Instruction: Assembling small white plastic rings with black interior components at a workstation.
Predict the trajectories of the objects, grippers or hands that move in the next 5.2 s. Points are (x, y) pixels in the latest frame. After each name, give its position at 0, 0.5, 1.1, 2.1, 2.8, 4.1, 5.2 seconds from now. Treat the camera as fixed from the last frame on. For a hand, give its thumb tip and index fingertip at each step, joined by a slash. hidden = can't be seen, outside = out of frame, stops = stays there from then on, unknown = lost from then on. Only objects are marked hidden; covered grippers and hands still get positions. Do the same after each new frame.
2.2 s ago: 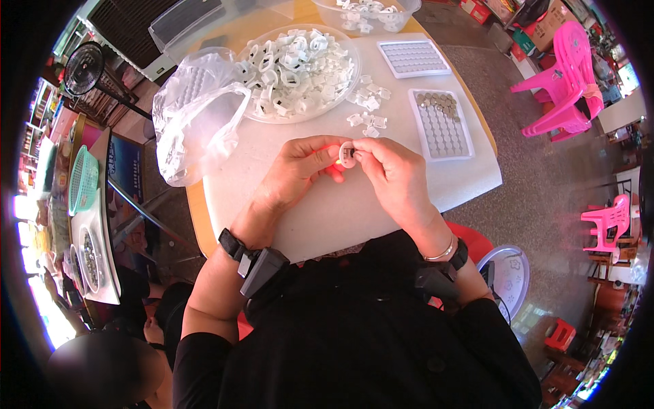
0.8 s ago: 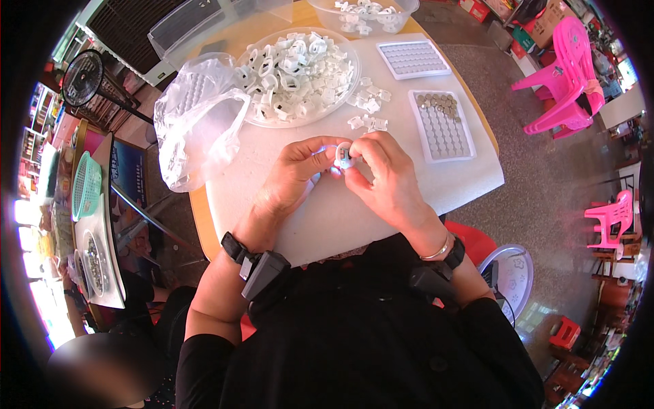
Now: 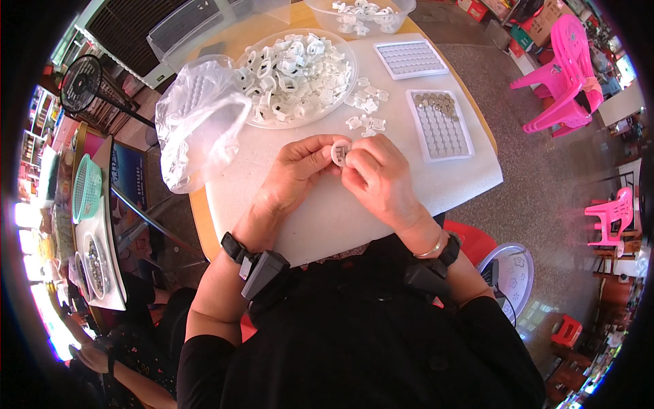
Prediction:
white plastic LED ring: (340, 153) (342, 152) (347, 160) (342, 148) (344, 148) (353, 161) (350, 157)
tiny black switch piece: hidden hidden hidden hidden (389, 156) (360, 153) (355, 153)
left hand: (332, 149)/(348, 144) (333, 148)/(349, 143) (338, 152)/(354, 148) (332, 144)/(346, 138) (333, 144)/(346, 138) (343, 156)/(357, 147) (344, 158)/(351, 149)
right hand: (351, 166)/(350, 156) (354, 166)/(365, 160) (352, 154)/(365, 162) (386, 153)/(398, 162) (394, 158)/(395, 155) (368, 155)/(368, 150) (364, 154)/(366, 152)

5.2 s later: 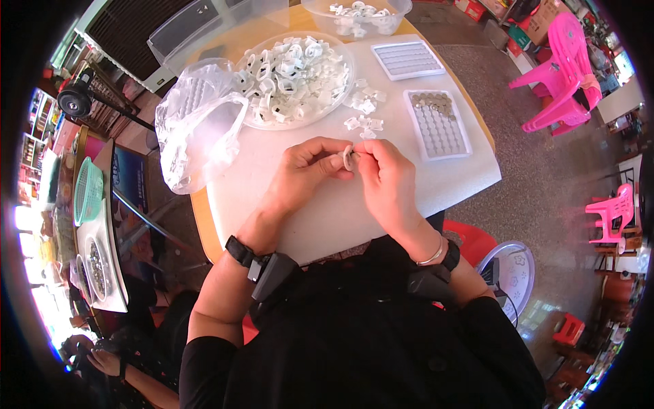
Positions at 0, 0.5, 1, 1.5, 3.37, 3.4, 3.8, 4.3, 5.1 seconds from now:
left hand: (342, 158)/(350, 149) (333, 153)/(346, 142) (334, 155)/(347, 143) (337, 156)/(349, 142) (341, 163)/(350, 155) (341, 164)/(350, 155) (342, 163)/(350, 155) (330, 151)/(343, 142) (334, 153)/(348, 143)
right hand: (363, 154)/(364, 151) (369, 155)/(369, 151) (364, 158)/(360, 150) (362, 157)/(367, 153) (359, 166)/(365, 165) (358, 166)/(364, 166) (358, 162)/(365, 162) (363, 157)/(369, 157) (365, 160)/(365, 155)

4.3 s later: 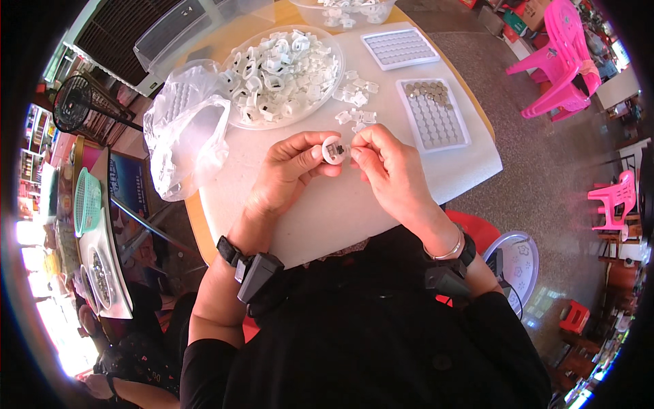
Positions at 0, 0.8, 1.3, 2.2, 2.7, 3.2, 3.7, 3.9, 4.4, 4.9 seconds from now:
white plastic LED ring: (333, 150) (337, 154) (337, 153) (338, 155) (343, 156) (343, 157) (340, 155) (338, 153) (340, 154) (343, 161)
left hand: (321, 149)/(335, 137) (324, 150)/(340, 139) (324, 150)/(337, 141) (325, 152)/(339, 141) (332, 154)/(343, 143) (333, 155)/(342, 149) (331, 152)/(339, 146) (329, 152)/(337, 145) (331, 153)/(340, 146) (336, 160)/(342, 155)

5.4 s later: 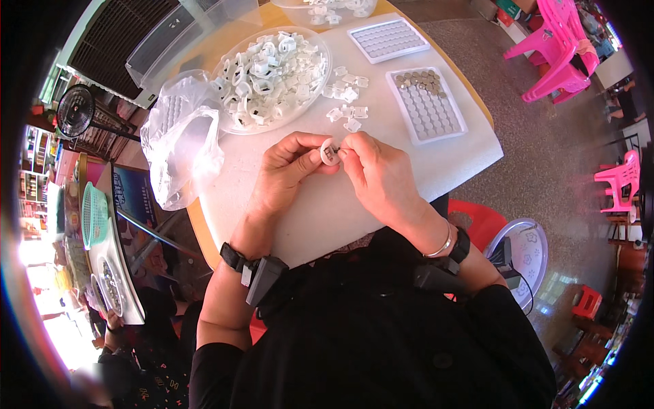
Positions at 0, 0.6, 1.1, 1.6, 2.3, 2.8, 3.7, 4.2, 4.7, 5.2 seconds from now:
white plastic LED ring: (329, 152) (334, 155) (332, 152) (333, 152) (333, 155) (316, 149) (327, 154) (332, 156) (333, 156) (323, 148)
tiny black switch piece: (338, 149) (338, 148) (337, 147) (337, 146) (341, 141) (344, 137) (336, 150) (338, 150) (338, 150) (329, 144)
left hand: (319, 151)/(329, 141) (324, 156)/(331, 147) (323, 151)/(330, 143) (323, 151)/(329, 143) (326, 156)/(331, 149) (302, 147)/(316, 137) (312, 153)/(325, 141) (322, 158)/(331, 148) (325, 156)/(333, 149) (310, 148)/(320, 138)
right hand: (346, 153)/(355, 155) (341, 159)/(344, 158) (346, 147)/(350, 146) (344, 147)/(352, 148) (334, 155)/(343, 153) (354, 142)/(357, 139) (349, 153)/(347, 149) (353, 153)/(354, 151) (349, 146)/(352, 141) (339, 146)/(332, 142)

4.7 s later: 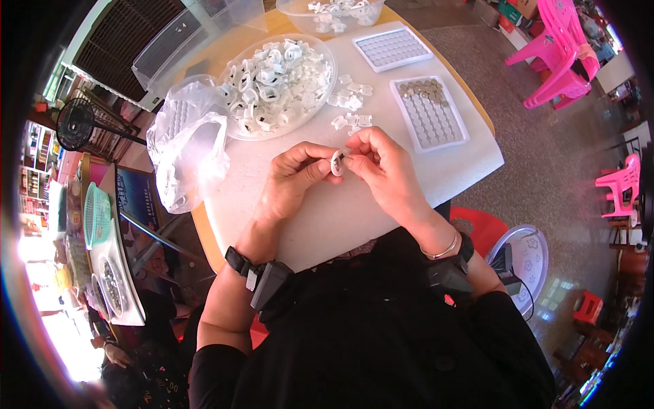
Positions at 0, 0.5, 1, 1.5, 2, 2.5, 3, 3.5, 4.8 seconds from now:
white plastic LED ring: (337, 164) (327, 155) (310, 138) (324, 148) (330, 151) (330, 151) (316, 146) (317, 141) (328, 154)
tiny black switch piece: (342, 157) (334, 151) (315, 135) (329, 143) (326, 143) (322, 142) (319, 141) (321, 137) hidden
translucent plastic battery cover: hidden hidden (342, 156) (352, 141) (334, 148) (331, 147) (353, 141) (361, 166) (328, 155)
left hand: (329, 163)/(337, 156) (314, 155)/(324, 145) (294, 140)/(304, 130) (311, 149)/(321, 137) (318, 154)/(329, 137) (317, 153)/(330, 136) (300, 151)/(312, 133) (301, 145)/(313, 129) (316, 153)/(329, 138)
right hand: (353, 153)/(356, 149) (344, 153)/(337, 150) (354, 154)/(350, 147) (359, 143)/(360, 141) (345, 151)/(342, 145) (341, 158)/(339, 140) (360, 156)/(355, 140) (375, 174)/(373, 165) (338, 162)/(334, 149)

